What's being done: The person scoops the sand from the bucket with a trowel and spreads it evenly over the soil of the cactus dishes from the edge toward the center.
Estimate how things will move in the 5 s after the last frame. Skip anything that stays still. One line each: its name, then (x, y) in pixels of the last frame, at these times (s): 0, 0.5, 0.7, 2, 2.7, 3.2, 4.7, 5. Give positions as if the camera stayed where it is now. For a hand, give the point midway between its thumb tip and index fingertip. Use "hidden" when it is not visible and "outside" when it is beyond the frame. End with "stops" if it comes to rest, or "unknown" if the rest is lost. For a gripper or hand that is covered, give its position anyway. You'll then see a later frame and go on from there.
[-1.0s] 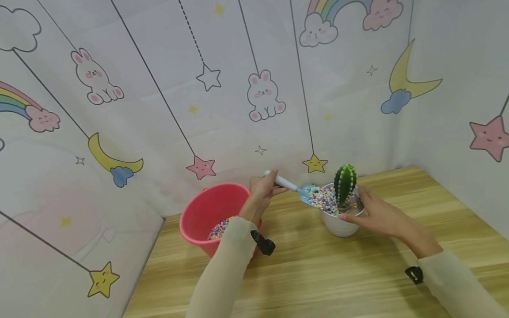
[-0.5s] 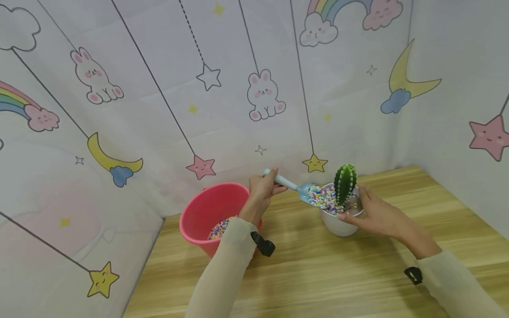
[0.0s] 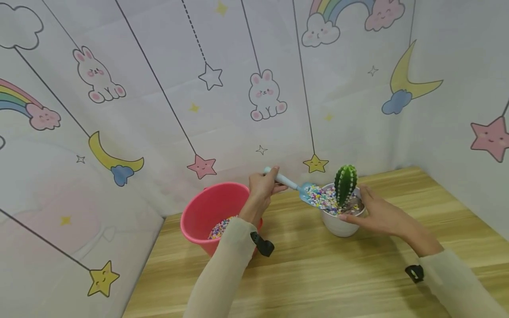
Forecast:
left hand: (274, 171) (277, 168) (277, 168) (280, 166) (282, 166) (284, 164) (294, 164) (295, 165)

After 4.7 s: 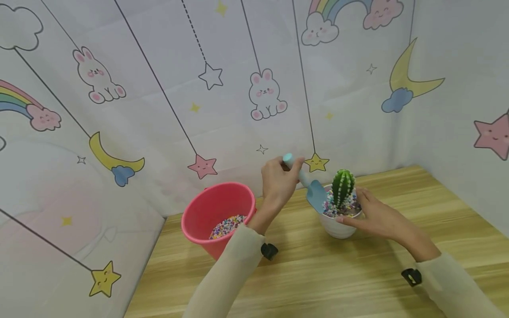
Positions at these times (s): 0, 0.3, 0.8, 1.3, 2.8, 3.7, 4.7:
light blue trowel: (309, 185) (309, 185) (292, 178) (242, 177) (221, 209) (224, 213) (225, 203)
left hand: (295, 163) (296, 163) (275, 153) (223, 154) (210, 189) (220, 190) (227, 186)
right hand: (341, 202) (340, 202) (349, 180) (344, 157) (235, 208) stops

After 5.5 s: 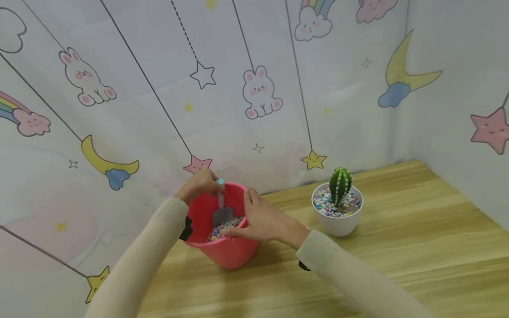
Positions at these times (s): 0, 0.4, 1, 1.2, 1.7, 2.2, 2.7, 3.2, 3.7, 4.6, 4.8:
light blue trowel: (222, 207) (222, 208) (228, 214) (228, 215) (231, 216) (231, 216) (230, 216) (231, 217) (227, 218) (207, 213) (206, 211)
left hand: (221, 190) (220, 191) (228, 195) (227, 196) (229, 198) (229, 196) (229, 195) (231, 194) (220, 194) (189, 192) (186, 190)

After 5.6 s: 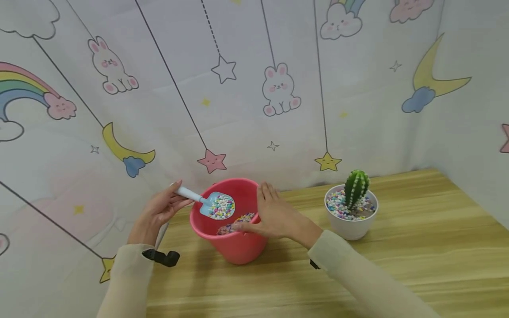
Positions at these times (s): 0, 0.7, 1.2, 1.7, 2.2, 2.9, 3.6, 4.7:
light blue trowel: (203, 201) (203, 198) (205, 199) (211, 197) (226, 195) (252, 194) (283, 189) (307, 182)
left hand: (180, 182) (179, 181) (179, 182) (184, 179) (200, 178) (226, 174) (256, 168) (280, 163)
right hand: (243, 205) (243, 206) (244, 206) (243, 206) (267, 205) (316, 214) (362, 212) (352, 200)

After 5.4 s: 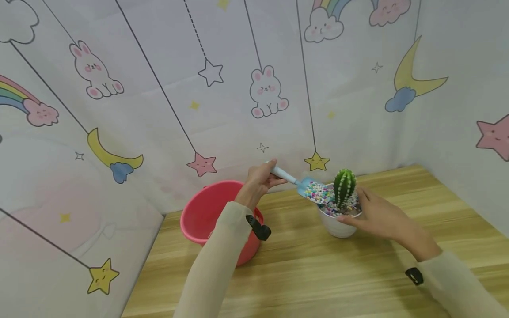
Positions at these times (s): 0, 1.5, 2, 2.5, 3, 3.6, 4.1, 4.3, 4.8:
left hand: (272, 164) (276, 164) (277, 163) (279, 163) (284, 160) (289, 160) (288, 157) stops

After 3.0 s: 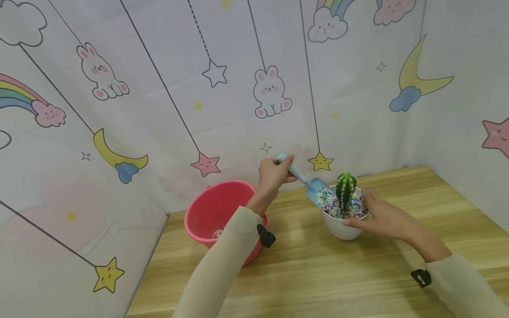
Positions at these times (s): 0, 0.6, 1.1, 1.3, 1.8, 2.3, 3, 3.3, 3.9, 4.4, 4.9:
light blue trowel: (307, 183) (310, 183) (308, 182) (306, 178) (308, 179) (298, 180) (237, 174) (217, 181) (215, 194) (217, 207) (226, 206)
left hand: (288, 160) (293, 159) (291, 157) (290, 154) (293, 154) (280, 153) (212, 148) (197, 153) (211, 172) (214, 186) (225, 189)
right hand: (345, 201) (345, 203) (345, 202) (345, 202) (345, 203) (347, 191) (303, 178) (267, 189) (237, 203) (234, 205) unknown

